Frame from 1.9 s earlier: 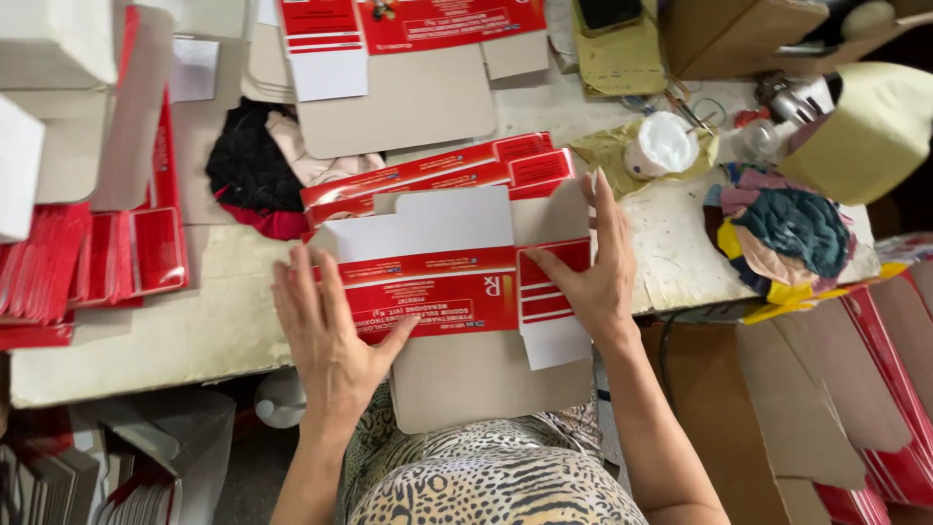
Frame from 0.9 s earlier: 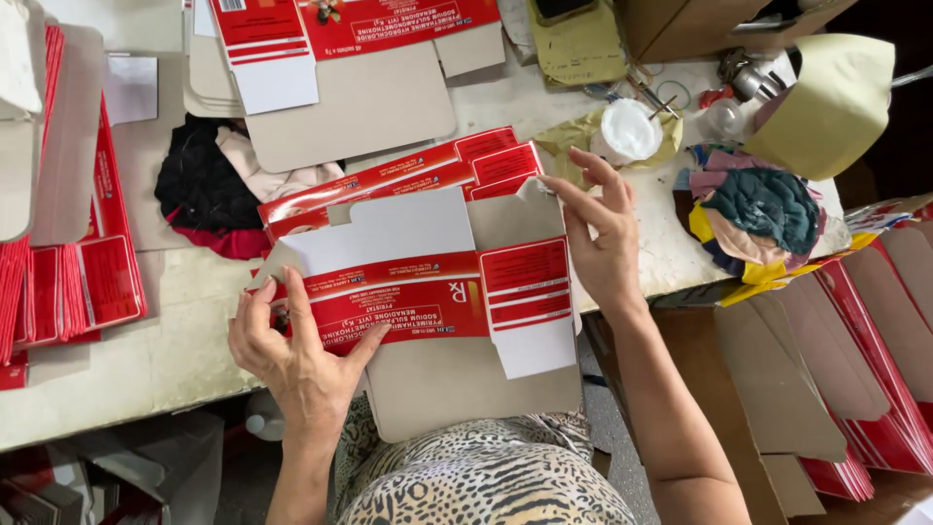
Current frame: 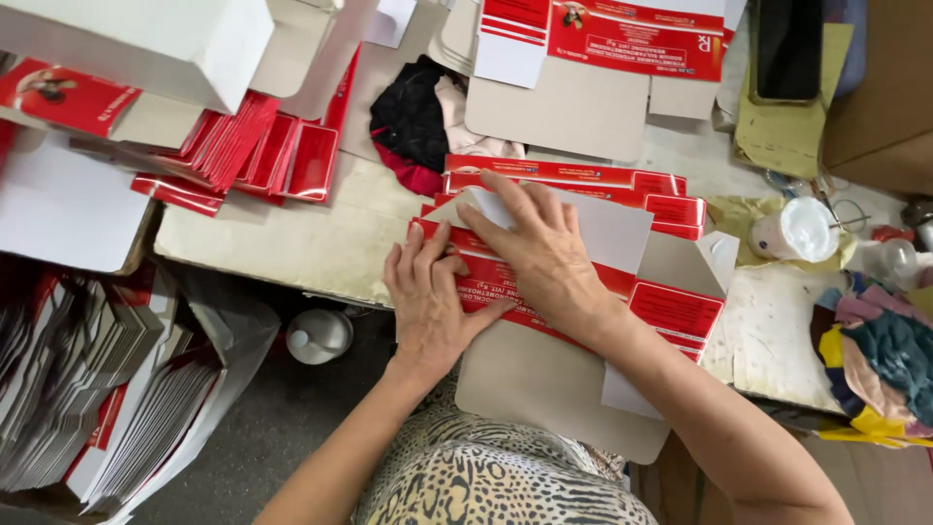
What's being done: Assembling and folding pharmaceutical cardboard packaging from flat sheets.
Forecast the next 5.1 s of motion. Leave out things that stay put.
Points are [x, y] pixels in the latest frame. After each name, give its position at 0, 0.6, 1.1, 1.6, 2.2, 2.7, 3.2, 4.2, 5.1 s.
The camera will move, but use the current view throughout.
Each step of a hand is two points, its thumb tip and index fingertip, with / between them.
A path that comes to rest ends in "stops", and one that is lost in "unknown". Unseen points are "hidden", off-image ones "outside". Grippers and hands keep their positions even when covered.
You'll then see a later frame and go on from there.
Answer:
red and white carton blank: [561, 309] [598, 323] [576, 315] [616, 343] [541, 303] [539, 316] [539, 316] hidden hidden
red and white carton blank: [590, 61] [590, 61] [590, 61] [590, 61] [590, 61] [590, 63] [580, 244] [607, 319] [561, 299]
left hand: [510, 303]/[459, 265] [564, 263]/[643, 214] [590, 334]/[578, 320] [637, 360]/[629, 343] [519, 252]/[515, 224] [557, 285]/[557, 213] [530, 288]/[525, 239] [467, 214]/[485, 179] [494, 283]/[465, 211]
right hand: [519, 253]/[466, 211] [701, 315]/[805, 302] [630, 357]/[654, 252] [620, 295]/[601, 191] [639, 250]/[654, 195] [565, 149]/[556, 57] [588, 371]/[561, 305] [744, 329]/[837, 254] [618, 295]/[730, 246]

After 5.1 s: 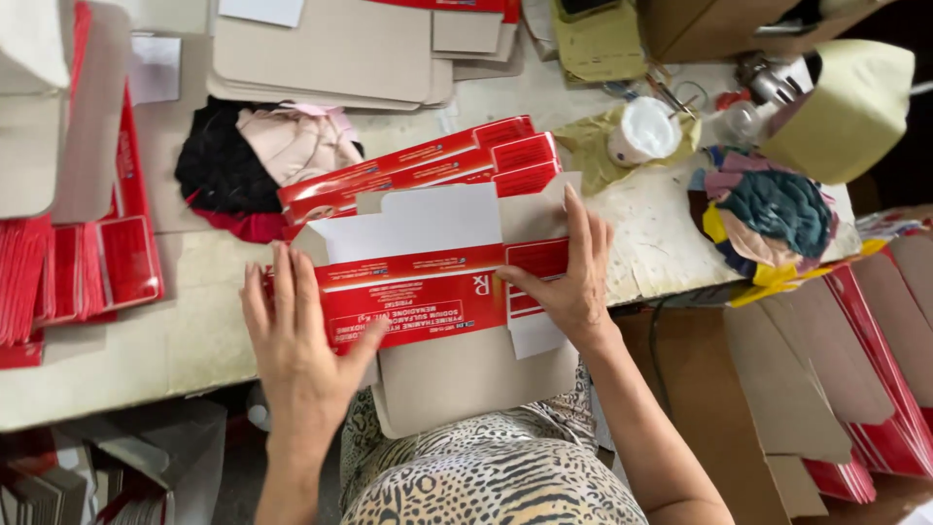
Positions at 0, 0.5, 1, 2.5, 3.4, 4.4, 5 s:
red and white carton blank: [437, 299] [460, 297] [459, 296] [308, 387] [373, 388] [380, 355] [409, 307]
stack of folded red cartons: [423, 168] [423, 168] [423, 168] [423, 168] [423, 168] [423, 168] [431, 233]
left hand: [368, 308]/[296, 253] [406, 315]/[314, 259] [402, 315]/[311, 258] [388, 333]/[314, 295] [470, 386]/[433, 377] [377, 310]/[355, 281] [426, 299]/[362, 183]
right hand: [501, 266]/[576, 183] [665, 194]/[665, 136] [615, 217]/[612, 171] [507, 268]/[534, 222] [489, 314]/[468, 180] [506, 243]/[515, 164] [412, 162]/[423, 77]

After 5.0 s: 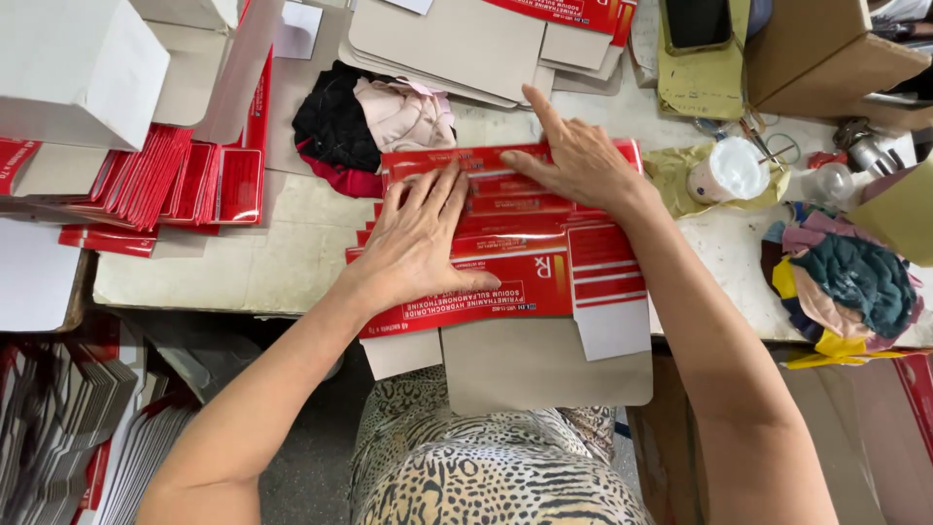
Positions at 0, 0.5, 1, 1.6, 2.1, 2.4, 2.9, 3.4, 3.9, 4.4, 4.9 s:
stack of folded red cartons: [503, 233] [527, 321] [562, 236] [603, 224] [552, 240] [521, 232] [514, 257] [563, 231] [565, 219] [570, 235] [549, 217]
black, pink and brown cloth pad: [372, 127] [372, 127] [372, 127] [372, 127] [372, 127] [372, 127] [372, 127] [372, 127] [307, 145] [387, 151] [303, 100]
left hand: [495, 293]/[457, 174] [511, 343]/[484, 253] [527, 303]/[515, 184] [560, 265]/[515, 238] [504, 288]/[485, 190] [369, 321]/[366, 150] [398, 281]/[363, 202] [300, 176]/[307, 81] [314, 153]/[302, 131] [425, 254]/[415, 209] [333, 116]/[304, 83]
right hand: [506, 163]/[531, 85] [573, 344]/[549, 201] [610, 322]/[634, 125] [550, 165]/[559, 97] [595, 269]/[665, 105] [659, 301]/[723, 103] [641, 298]/[689, 155] [675, 305]/[755, 140] [672, 306]/[767, 152] [663, 305]/[740, 159] [667, 300]/[744, 147]

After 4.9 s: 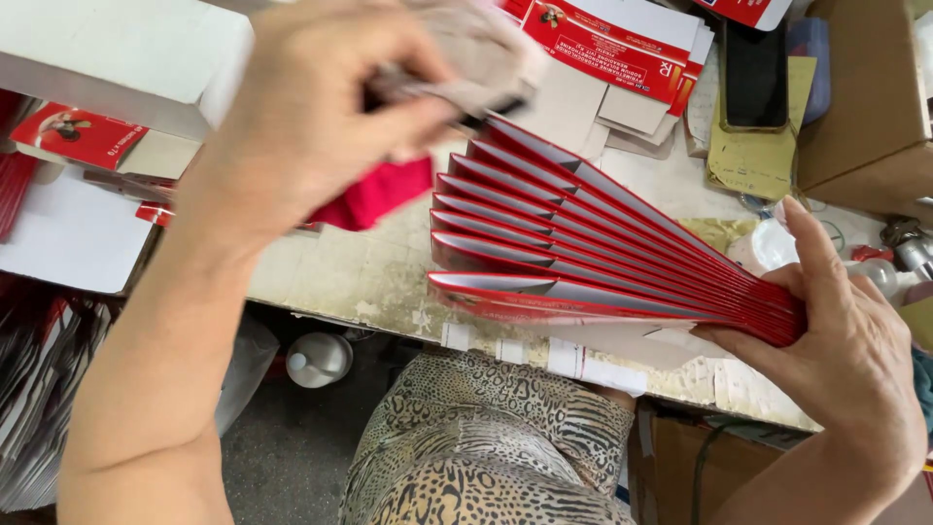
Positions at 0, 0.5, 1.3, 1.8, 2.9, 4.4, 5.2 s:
stack of folded red cartons: [598, 245] [601, 261] [606, 248] [608, 255] [603, 292] [307, 281] [475, 327]
black, pink and brown cloth pad: [430, 102] [496, 140] [390, 179] [390, 179] [390, 179] [587, 218] [746, 265]
left hand: [456, 119]/[439, 88] [511, 178]/[508, 152] [420, 265]/[423, 239] [419, 266]/[426, 208] [507, 362]/[456, 171] [224, 498]/[134, 438] [385, 394]/[310, 320]
right hand: [706, 336]/[799, 203] [703, 341]/[788, 208] [706, 338]/[803, 212] [709, 338]/[830, 212] [717, 351]/[841, 229] [604, 213]/[623, 147] [774, 306]/[849, 221]

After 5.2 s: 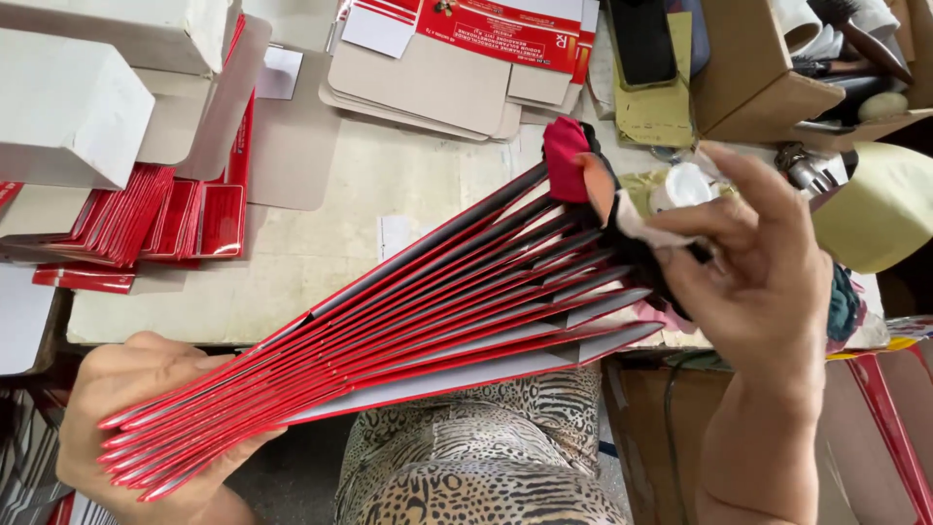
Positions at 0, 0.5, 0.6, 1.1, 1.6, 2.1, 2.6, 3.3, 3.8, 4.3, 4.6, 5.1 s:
red and white carton blank: [455, 51] [455, 51] [455, 51] [455, 51] [455, 51] [455, 51] [479, 30] [485, 247] [608, 271] [493, 296] [466, 290] [466, 279]
stack of folded red cartons: [386, 328] [362, 335] [339, 356] [459, 316] [477, 275] [356, 219] stops
black, pink and brown cloth pad: [620, 219] [629, 236] [609, 206] [286, 184] stops
left hand: [291, 415]/[192, 358] [229, 424]/[169, 363] [190, 456]/[164, 403] [283, 354]/[246, 315] [401, 230]/[357, 177] [492, 237]/[466, 199] [491, 239]/[468, 191] [431, 197]/[416, 153] [397, 212]/[391, 163] [362, 221]/[401, 193] [322, 217]/[384, 223] [370, 214]/[321, 145]
right hand: [658, 252]/[700, 161] [647, 210]/[671, 134] [615, 183]/[640, 105] [725, 201]/[750, 65] [514, 214]/[521, 152] [454, 115]/[463, 37] [413, 23]/outside [627, 180]/[702, 96] [783, 228]/[783, 212] [597, 265]/[647, 165] [557, 246]/[618, 172] [530, 261]/[590, 191]

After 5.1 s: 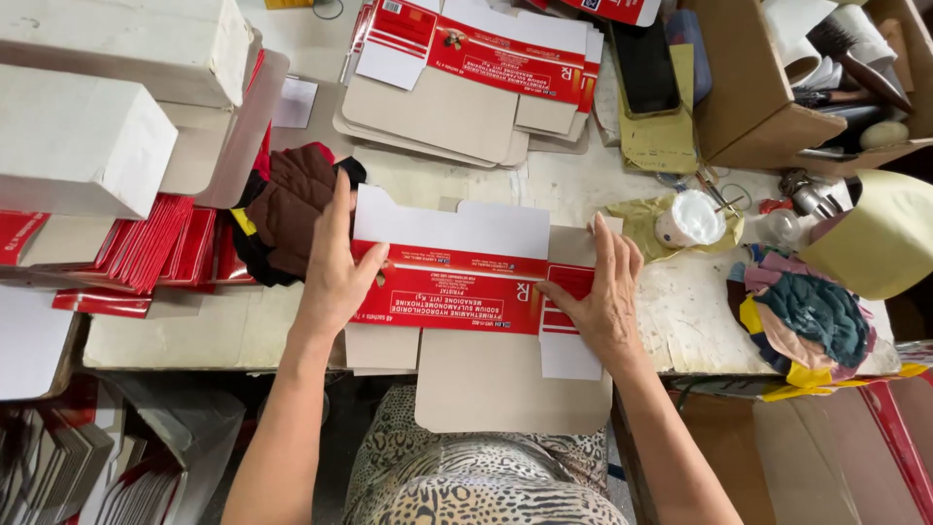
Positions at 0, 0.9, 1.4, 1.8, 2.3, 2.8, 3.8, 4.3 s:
red and white carton blank: [478, 303] [513, 327] [508, 325] [505, 326] [505, 329] [492, 335] [515, 336] [490, 349]
left hand: [388, 242]/[342, 176] [468, 325]/[414, 252] [466, 326]/[409, 257] [464, 328]/[408, 258] [465, 321]/[403, 281] [468, 322]/[450, 273] [531, 345]/[521, 346] [499, 310]/[488, 314]
right hand: [541, 286]/[600, 220] [729, 255]/[707, 232] [659, 256]/[659, 234] [636, 263]/[630, 249] [476, 259]/[448, 238] [587, 293]/[614, 254] [515, 278]/[485, 181] [598, 264]/[594, 193]

